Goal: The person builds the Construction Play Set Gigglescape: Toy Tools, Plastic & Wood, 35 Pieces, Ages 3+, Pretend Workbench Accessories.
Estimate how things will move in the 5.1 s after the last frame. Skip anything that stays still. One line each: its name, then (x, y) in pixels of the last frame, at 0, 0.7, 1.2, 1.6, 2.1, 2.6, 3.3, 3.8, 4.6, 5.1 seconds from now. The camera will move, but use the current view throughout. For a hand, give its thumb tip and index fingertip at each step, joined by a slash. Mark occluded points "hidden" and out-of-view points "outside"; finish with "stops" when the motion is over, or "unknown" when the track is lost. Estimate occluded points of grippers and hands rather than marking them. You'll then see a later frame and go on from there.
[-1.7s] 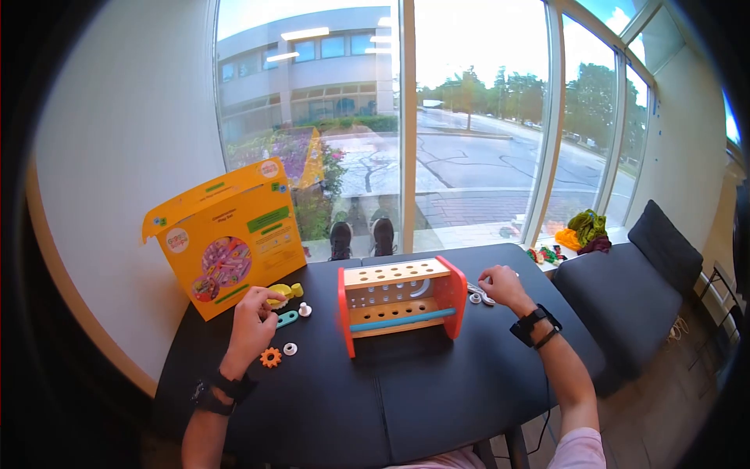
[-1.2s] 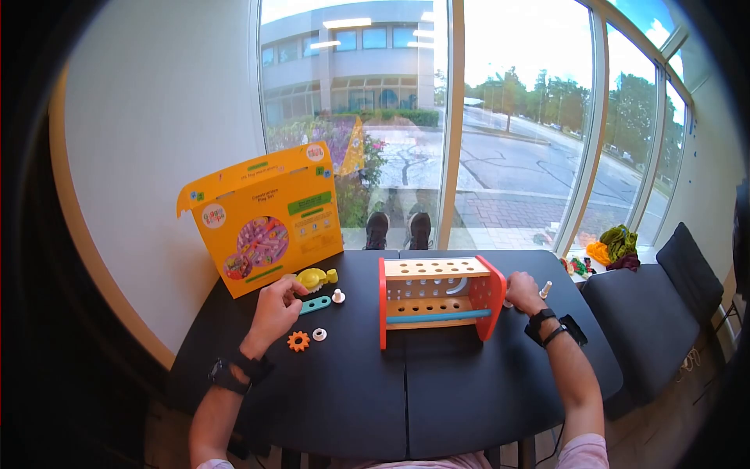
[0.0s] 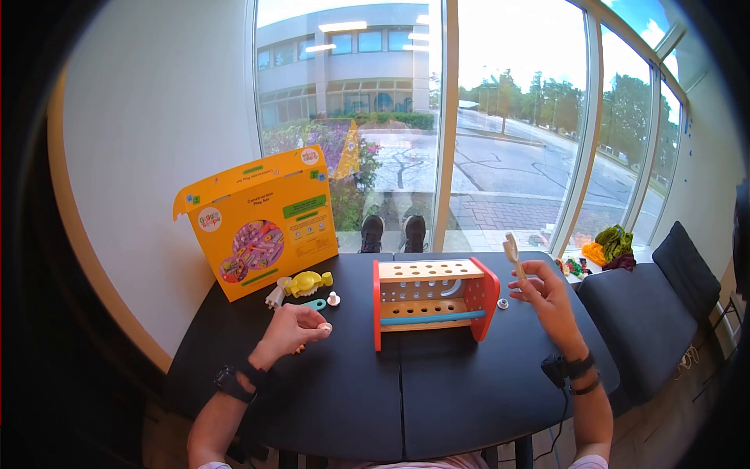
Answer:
cream toy wrench: (516, 260) (392, 338) (396, 337) (399, 337) (394, 347) (398, 361) (406, 365) (397, 337) (387, 329) (387, 329)
cream toy nut: (325, 328) (369, 339) (370, 338) (375, 338) (380, 326) (390, 334) (399, 342) (392, 313) hidden hidden
cream toy bolt: (334, 299) (334, 299) (334, 299) (334, 299) (334, 299) (334, 299) (334, 299) (362, 304) (369, 303) (370, 304)
left hand: (328, 332)/(323, 326) (361, 336)/(370, 332) (361, 336)/(370, 330) (363, 340)/(369, 334) (369, 328)/(375, 328) (348, 311)/(346, 313) (336, 296)/(331, 288) (362, 312)/(363, 302) (368, 309)/(369, 294) (368, 306)/(367, 294)
right hand: (521, 281)/(517, 270) (419, 345)/(409, 329) (421, 344)/(412, 327) (421, 348)/(414, 331) (406, 367)/(393, 355) (409, 371)/(390, 368) (415, 377)/(402, 376) (398, 344)/(395, 336) (386, 337)/(381, 333) (386, 336)/(381, 335)

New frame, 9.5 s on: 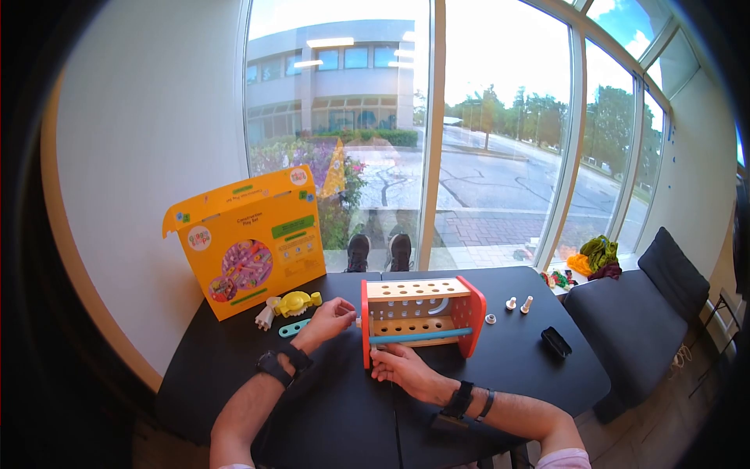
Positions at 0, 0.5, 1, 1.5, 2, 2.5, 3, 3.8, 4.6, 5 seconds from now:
cream toy wrench: (374, 348) (374, 348) (375, 348) (376, 350) (373, 351) (379, 376) (424, 359) (409, 345) stops
gray toy nut: hidden hidden hidden hidden hidden hidden (479, 311) (479, 311) (475, 329) (485, 312)
left hand: (356, 318)/(356, 311) (357, 317)/(358, 315) (359, 323)/(360, 324) (359, 325)/(356, 321) (358, 326)/(355, 322) (358, 325)/(353, 322) (346, 325)/(345, 322) (410, 357)/(413, 354) (390, 358)/(394, 344) (395, 354)/(395, 342)
right hand: (373, 353)/(369, 356) (373, 353)/(370, 356) (374, 353)/(371, 356) (374, 353)/(371, 356) (374, 350)/(368, 353) (385, 390)/(377, 393) (425, 380)/(411, 379) (421, 374)/(409, 379) (472, 334)/(475, 327) (484, 317)/(479, 306)

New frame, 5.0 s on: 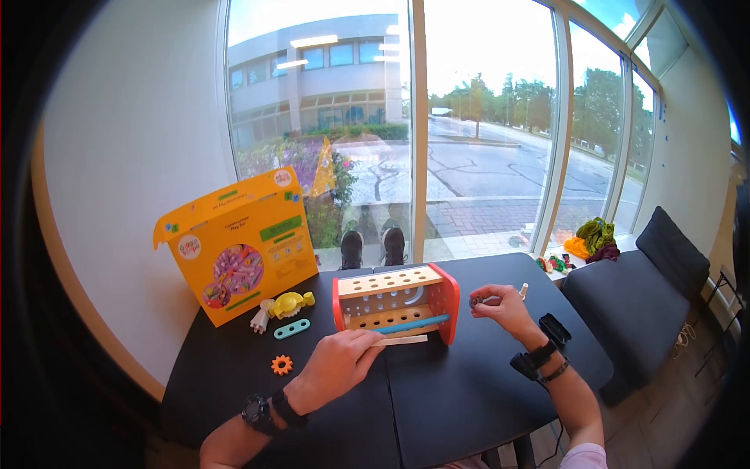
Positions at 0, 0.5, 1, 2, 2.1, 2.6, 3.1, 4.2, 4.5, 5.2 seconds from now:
cream toy wrench: (398, 340) (393, 337) (391, 323) (407, 343) (407, 349) (399, 354) (395, 332) (399, 312) stops
gray toy nut: (475, 303) (462, 301) (432, 326) (422, 328) (419, 335) (403, 325) (397, 306) hidden hidden hidden
gray toy bolt: (466, 312) (466, 312) (466, 312) (466, 312) (466, 312) (466, 312) (455, 323) (395, 267) (395, 272) (395, 276)
left hand: (383, 350)/(382, 338) (380, 343)/(378, 337) (365, 337)/(374, 319) (393, 371)/(398, 342) (398, 377)/(404, 354) (393, 364)/(406, 356) (392, 340)/(400, 331) (398, 311)/(405, 306) stops
right hand: (475, 307)/(470, 296) (464, 314)/(460, 296) (438, 336)/(435, 320) (432, 324)/(425, 316) (430, 328)/(426, 324) (472, 277)/(468, 290) (459, 328)/(465, 320) (396, 260)/(390, 259) (394, 262)/(386, 262) (392, 276)/(395, 269)

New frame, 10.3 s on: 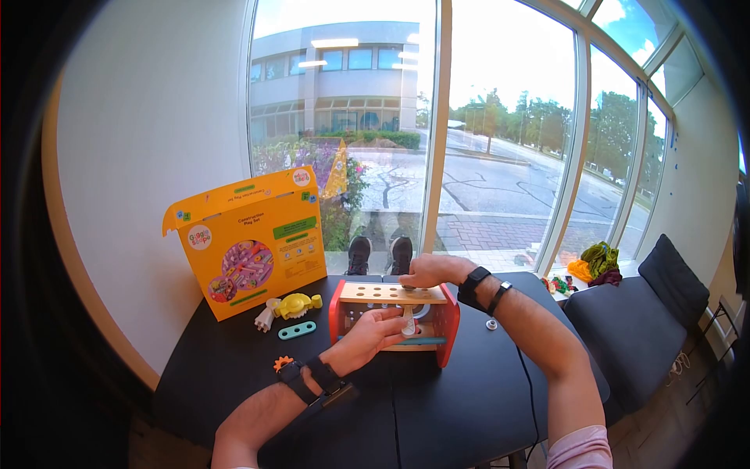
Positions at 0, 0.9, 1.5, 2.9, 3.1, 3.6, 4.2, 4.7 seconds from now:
cream toy wrench: (409, 320) (409, 321) (409, 321) (387, 313) (438, 261) (489, 339) stops
gray toy bolt: (409, 288) (408, 289) (409, 289) (419, 288) (419, 288) (419, 288) (424, 282) (423, 338)
left hand: (406, 319)/(413, 313) (406, 320)/(412, 313) (407, 319)/(413, 312) (394, 333)/(413, 301) (384, 317)/(387, 281) (310, 291)/(311, 285) (336, 302)/(343, 304) (341, 367)/(339, 330)
right hand: (398, 282)/(415, 284) (394, 280)/(412, 283) (397, 285)/(414, 287) (412, 351)/(392, 325) (450, 299)/(445, 275) (495, 351)/(502, 342) (458, 298)/(442, 306) (450, 353)/(448, 327)

